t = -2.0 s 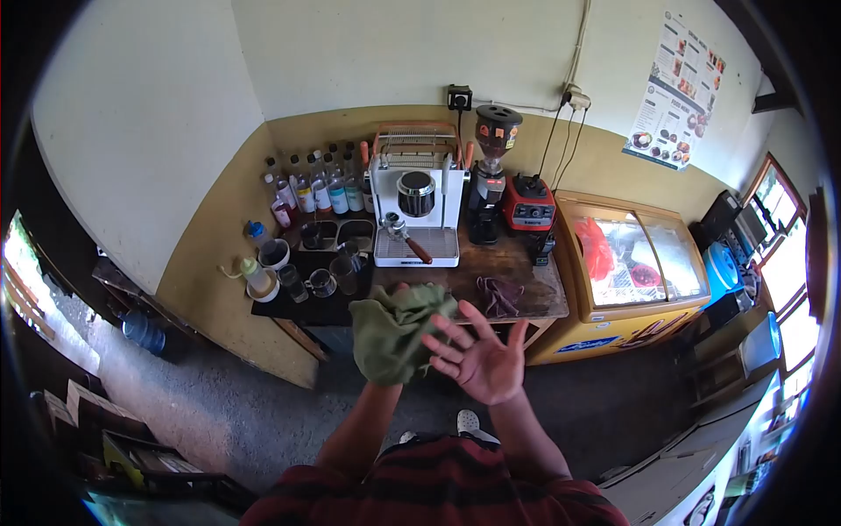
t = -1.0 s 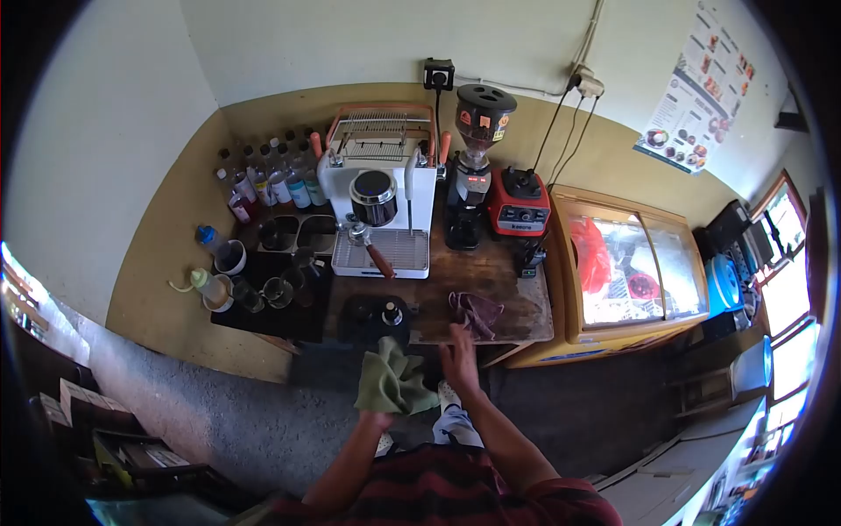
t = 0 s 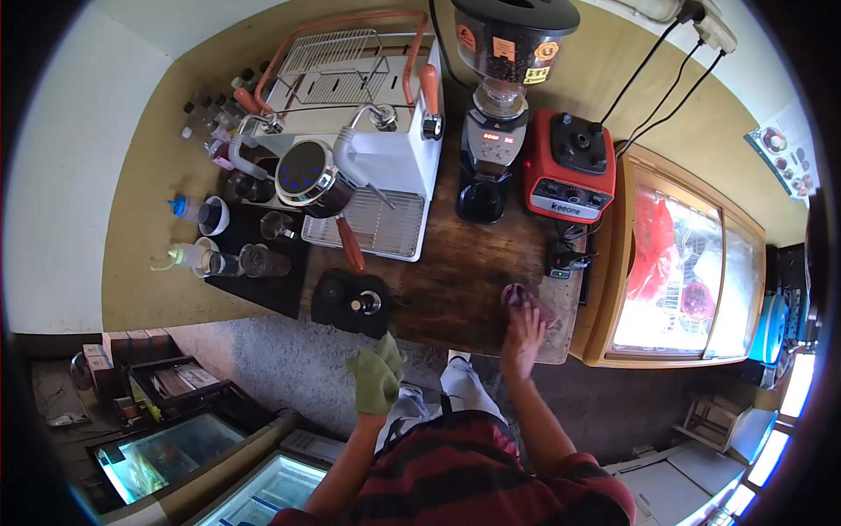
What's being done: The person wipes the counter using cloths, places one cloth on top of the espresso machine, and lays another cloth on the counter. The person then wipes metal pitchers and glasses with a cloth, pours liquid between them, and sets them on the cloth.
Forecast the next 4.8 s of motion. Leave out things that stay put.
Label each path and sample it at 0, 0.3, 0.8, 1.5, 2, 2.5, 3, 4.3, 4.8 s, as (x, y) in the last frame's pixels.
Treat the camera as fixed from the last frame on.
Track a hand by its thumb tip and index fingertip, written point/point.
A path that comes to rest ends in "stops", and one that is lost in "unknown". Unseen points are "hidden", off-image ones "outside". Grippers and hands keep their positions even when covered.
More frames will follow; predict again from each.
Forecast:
green cloth: (377, 375) (404, 355) (426, 333) (429, 318) (417, 306) (460, 342) (388, 382) (272, 371) (153, 136)
dark purple cloth: (524, 302) (545, 319) (488, 272) (546, 302) (574, 386) (538, 314) (506, 327) (362, 314) (239, 71)
left hand: (380, 359)/(388, 348) (402, 347)/(414, 329) (423, 320)/(439, 303) (414, 317)/(418, 295) (465, 331)/(456, 314) (460, 376)/(465, 359) (374, 386)/(372, 373) (295, 359)/(302, 329) (173, 110)/(184, 86)
right hand: (513, 328)/(514, 308) (542, 344)/(543, 326) (498, 297)/(488, 280) (546, 330)/(541, 313) (585, 400)/(584, 386) (553, 335)/(554, 318) (507, 311)/(506, 293) (414, 343)/(412, 300) (281, 28)/(307, 27)

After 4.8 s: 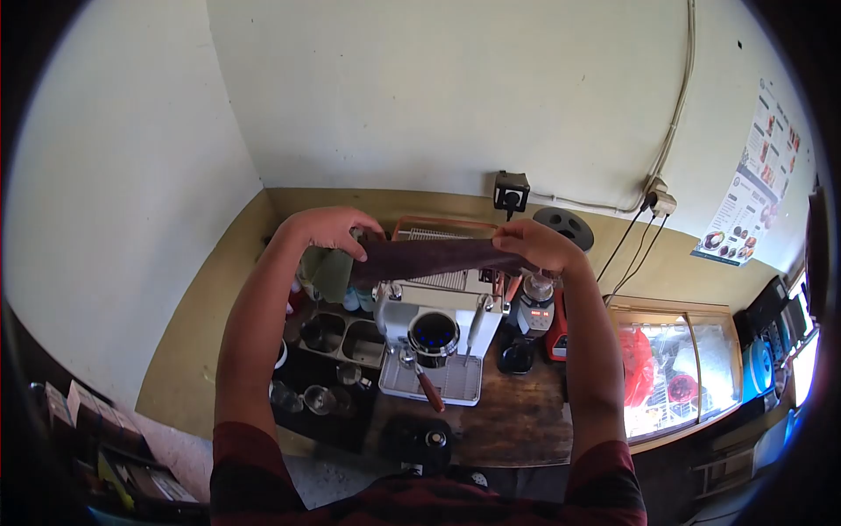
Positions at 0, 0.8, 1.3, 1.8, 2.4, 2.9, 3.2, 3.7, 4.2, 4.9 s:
green cloth: (327, 270) (373, 242) (489, 446) (544, 480) (540, 479) (522, 484) (520, 471) (513, 478) (516, 465) (529, 415)
left hand: (364, 259)/(366, 242) (351, 267)/(373, 230) (492, 452)/(484, 418) (522, 471)/(517, 462) (529, 469)/(529, 464) (507, 464)/(506, 456) (550, 484)/(555, 480) (471, 475)/(486, 460) (457, 444)/(474, 428) (513, 425)/(508, 404)
right hand: (495, 250)/(497, 250) (443, 323)/(443, 276) (487, 454)/(475, 447) (550, 474)/(536, 466) (544, 491)/(535, 487) (549, 496)/(540, 482) (542, 492)/(536, 477) (547, 472)/(543, 466) (575, 460)/(575, 456) (531, 438)/(542, 418)

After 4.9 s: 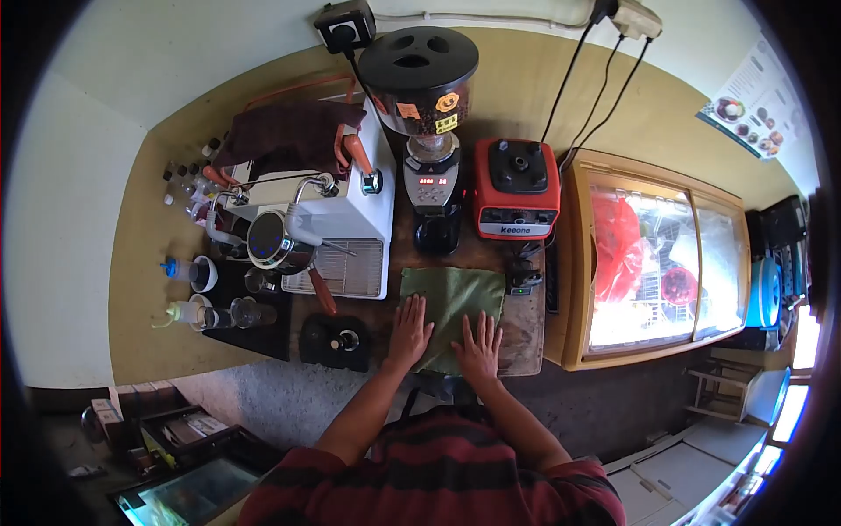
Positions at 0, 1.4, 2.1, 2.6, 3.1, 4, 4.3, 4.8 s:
clear serving cup: (256, 313) (256, 313) (260, 313) (299, 377) (417, 362) (433, 326) stops
metal drip filter cup: (240, 312) (240, 312) (240, 312) (240, 312) (243, 310) (282, 369) (393, 365) (427, 329)
left hand: (432, 325)/(423, 299) (268, 360)/(256, 349) (219, 333)/(191, 323) (224, 335)/(198, 328) (250, 323)/(227, 290) (284, 389)/(271, 353) (383, 395)/(377, 350) (256, 365)/(239, 355)
right hand: (454, 345)/(467, 319) (444, 327)/(447, 314) (240, 332)/(239, 300) (272, 394)/(280, 366) (378, 369)/(411, 355) (297, 399)/(302, 364) (384, 375)/(414, 356) (418, 347)/(447, 325)

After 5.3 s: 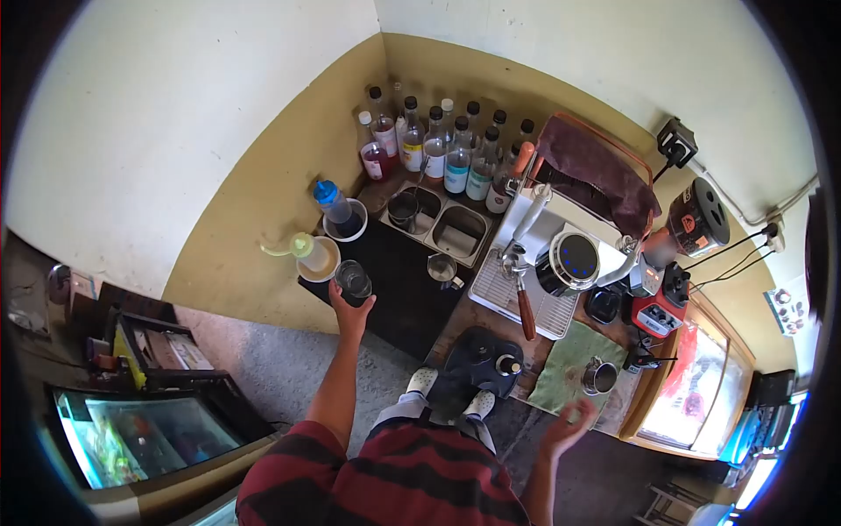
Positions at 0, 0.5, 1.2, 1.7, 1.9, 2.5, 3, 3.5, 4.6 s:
small steel pitcher: (442, 268) (441, 268) (453, 328) (554, 441) (586, 445) (618, 447) (621, 454) (624, 445) (625, 402)
left hand: (371, 297)/(334, 279) (364, 300)/(338, 278) (419, 349)/(408, 320) (539, 450)/(557, 420) (575, 456)/(586, 423) (582, 396)/(590, 354) (564, 414)/(576, 399) (563, 430)/(568, 410) (602, 409)/(604, 412)
right hand: (565, 405)/(583, 399) (430, 289)/(458, 267) (444, 352)/(470, 325) (539, 459)/(569, 443) (573, 462)/(596, 446) (609, 465)/(628, 448) (611, 471)/(630, 454) (615, 460)/(631, 445) (621, 420)/(636, 405)

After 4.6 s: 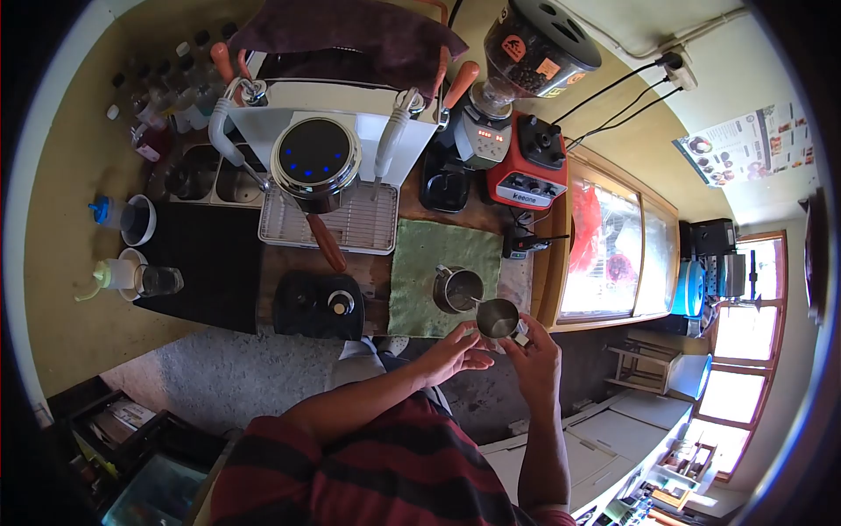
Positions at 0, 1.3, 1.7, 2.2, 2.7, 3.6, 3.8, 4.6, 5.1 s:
small steel pitcher: (499, 320) (521, 326) (527, 328) (525, 329) (493, 310) (507, 297) (503, 296) (477, 390) (392, 431)
left hand: (473, 332)/(484, 329) (499, 342)/(514, 345) (503, 345)/(524, 355) (500, 344)/(523, 365) (475, 330)/(508, 338) (474, 317)/(524, 331) (468, 315)/(516, 325) (483, 411)/(484, 358) (401, 447)/(384, 407)
right hand: (502, 344)/(521, 318) (522, 349)/(545, 318) (527, 354)/(550, 320) (524, 355)/(547, 320) (492, 333)/(510, 304) (485, 317)/(495, 289) (481, 315)/(488, 288) (474, 407)/(486, 385) (417, 441)/(413, 418)

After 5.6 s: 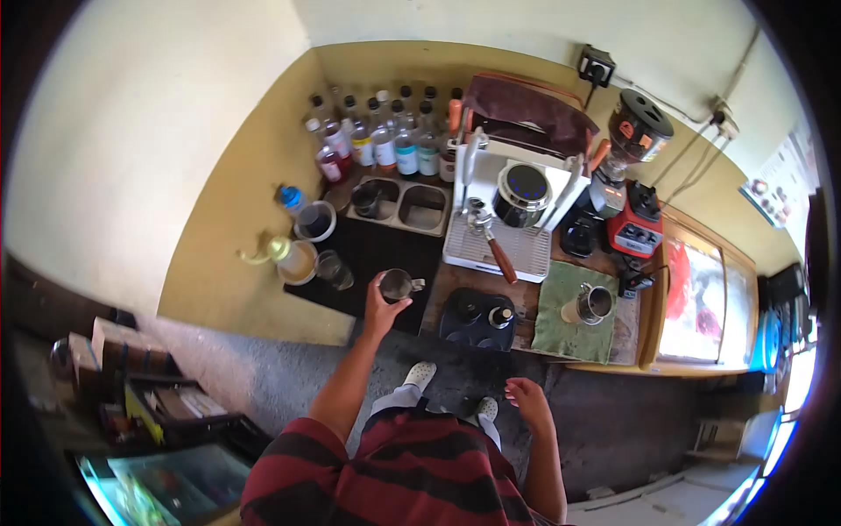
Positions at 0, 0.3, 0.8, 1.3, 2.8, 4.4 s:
small steel pitcher: (396, 285) (394, 274) hidden hidden hidden (648, 359)
grey towel: hidden hidden outside outside (739, 452) (627, 428)
left hand: (410, 301)/(385, 273) (404, 298)/(373, 272) (541, 390)/(544, 385) (653, 500)/(657, 494) (747, 448)/(753, 443) (642, 461)/(625, 440)
right hand: (509, 383)/(505, 382) (488, 383)/(487, 380) (558, 431)/(549, 428) outside (731, 450)/(727, 443) (632, 428)/(626, 438)

